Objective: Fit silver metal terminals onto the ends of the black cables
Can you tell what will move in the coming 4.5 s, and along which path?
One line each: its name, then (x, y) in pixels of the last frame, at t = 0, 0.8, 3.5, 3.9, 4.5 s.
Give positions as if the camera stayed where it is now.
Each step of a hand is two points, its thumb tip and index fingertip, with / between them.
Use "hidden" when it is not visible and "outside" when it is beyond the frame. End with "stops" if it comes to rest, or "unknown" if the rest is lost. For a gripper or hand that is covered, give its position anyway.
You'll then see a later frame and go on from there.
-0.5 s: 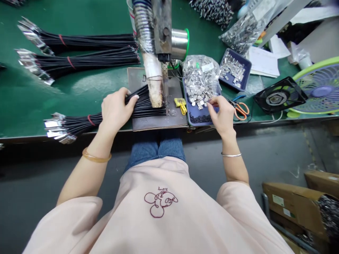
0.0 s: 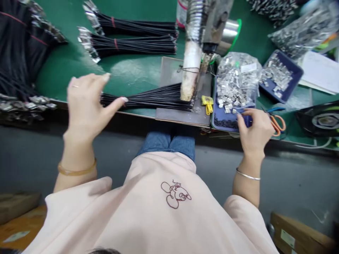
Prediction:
black cable bundle with red band: (135, 100) (128, 102) hidden hidden (134, 101)
thin solder wire: (236, 110) hidden (221, 112) (241, 122) (219, 125)
left hand: (128, 99)/(115, 78) (124, 109)/(119, 102) unknown
right hand: (238, 116)/(239, 116) (138, 100)/(137, 94) (219, 118)/(225, 117) (244, 128)/(243, 128) (227, 128)/(229, 129)

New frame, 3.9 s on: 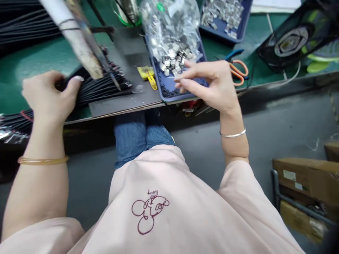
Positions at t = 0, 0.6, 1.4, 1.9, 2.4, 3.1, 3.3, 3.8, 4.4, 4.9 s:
single black cable: hidden hidden (58, 112) (66, 115) (54, 118) (56, 117) (59, 117) (54, 115) (50, 115) (54, 115)
silver metal terminal: hidden hidden hidden (172, 70) (160, 75) (124, 104) (125, 103) (121, 100) (120, 105) (121, 100)
thin solder wire: (171, 78) (160, 94) hidden hidden hidden hidden hidden hidden hidden (124, 98)
right hand: (177, 84)/(179, 85) (168, 94)/(172, 95) (174, 76)/(174, 79) (171, 72)/(176, 72) (162, 68)/(171, 71) (133, 111)/(132, 108) (133, 110)/(127, 107) (127, 102)/(125, 102) (128, 109)/(120, 108) (132, 98)/(125, 96)

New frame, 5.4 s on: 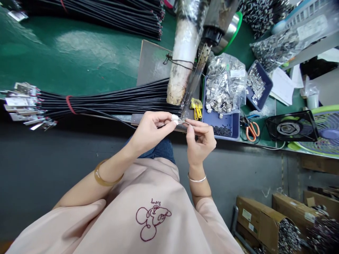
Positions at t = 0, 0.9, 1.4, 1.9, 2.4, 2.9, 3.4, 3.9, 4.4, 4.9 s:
silver metal terminal: (182, 121) (182, 119) (183, 122) (183, 118) (182, 117) (183, 120) (183, 120) (181, 122) (181, 123) (181, 129)
left hand: (180, 124)/(180, 127) (178, 122)/(179, 126) (179, 125)/(181, 129) (178, 121)/(180, 124) (178, 119)/(178, 126) (177, 122)/(179, 128) (178, 123)/(179, 127) (178, 124)/(179, 125) (177, 123)/(179, 125) (176, 131)/(176, 136)
right hand: (189, 127)/(190, 129) (185, 126)/(184, 132) (188, 124)/(188, 125) (186, 125)/(186, 129) (186, 124)/(185, 128) (186, 125)/(185, 129) (185, 129)/(184, 133) (185, 126)/(185, 130) (183, 128)/(182, 132) (184, 133)/(183, 130)

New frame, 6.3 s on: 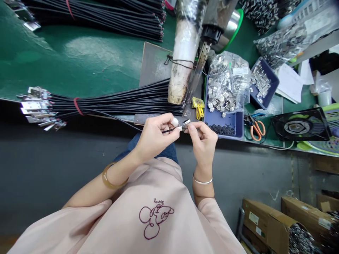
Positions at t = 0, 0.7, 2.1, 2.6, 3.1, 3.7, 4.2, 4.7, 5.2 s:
silver metal terminal: (186, 123) (188, 130) (184, 119) (186, 139) hidden hidden hidden hidden hidden
silver metal terminal: hidden hidden hidden hidden (212, 111) (200, 123) (183, 126) (183, 125) (183, 122)
left hand: (180, 130)/(175, 131) (179, 134)/(178, 137) (177, 121)/(178, 125) (179, 137)/(180, 141) (169, 113)/(170, 116) (178, 131)/(179, 134) (181, 131)/(176, 137) (180, 132)/(180, 136) (179, 125)/(178, 127)
right hand: (190, 125)/(186, 130) (189, 128)/(187, 133) (187, 124)/(188, 127) (220, 132)/(225, 130) (212, 116)/(211, 117) (206, 122)/(207, 126) (184, 129)/(183, 129) (188, 127)/(186, 127) (189, 130)/(188, 128)

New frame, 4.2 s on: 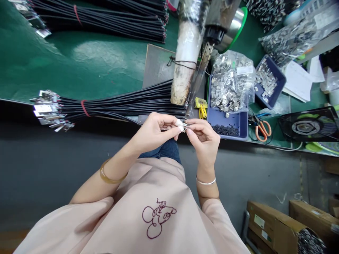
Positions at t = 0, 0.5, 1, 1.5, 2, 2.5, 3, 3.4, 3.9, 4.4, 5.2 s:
silver metal terminal: (185, 126) (186, 125) (186, 123) (188, 116) (189, 116) (188, 118) (186, 119) (187, 117) (188, 118) (187, 118) (187, 121)
left hand: (184, 131)/(179, 138) (183, 132)/(182, 136) (182, 125)/(181, 128) (182, 119)/(182, 123) (182, 121)/(183, 124) (182, 122)/(182, 125) (182, 122)/(184, 125) (181, 121)/(181, 125) (181, 122)/(181, 125) (180, 122)/(182, 126) (181, 123)/(183, 127)
right hand: (187, 129)/(185, 129) (191, 127)/(189, 127) (192, 130)/(191, 129) (189, 128)/(186, 132) (188, 129)/(186, 135) (188, 129)/(186, 136) (190, 126)/(189, 130) (191, 125)/(189, 128) (191, 128)/(190, 132) (191, 129)/(191, 133) (189, 127)/(188, 131)

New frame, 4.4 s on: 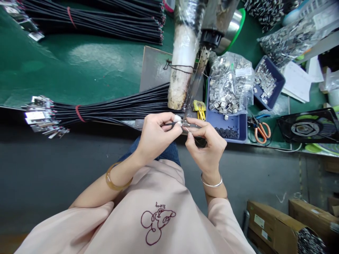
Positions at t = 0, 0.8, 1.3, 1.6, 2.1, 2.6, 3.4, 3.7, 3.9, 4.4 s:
silver metal terminal: (185, 122) (185, 125) (188, 120) (186, 123) (187, 126) (186, 137) (189, 146) (183, 131) (186, 128) (188, 129)
thin solder wire: (187, 129) (186, 129) (184, 124) (184, 127) (189, 128) (207, 121) (205, 96) (214, 110) (207, 120) hidden
left hand: (178, 127)/(180, 130) (179, 128)/(181, 131) (179, 124)/(183, 127) (177, 126)/(183, 129) (180, 129)/(181, 130) (178, 132)/(168, 146) (180, 143)/(178, 153) (179, 134)/(177, 139) (179, 135)/(178, 135) (179, 137)/(178, 138)
right hand: (190, 133)/(189, 138) (188, 132)/(186, 136) (187, 127)/(186, 129) (187, 132)/(187, 137) (191, 134)/(190, 137) (196, 134)/(197, 134) (209, 111)/(209, 113) (215, 117)/(216, 119) (209, 131)/(210, 130) (192, 131)/(188, 137)

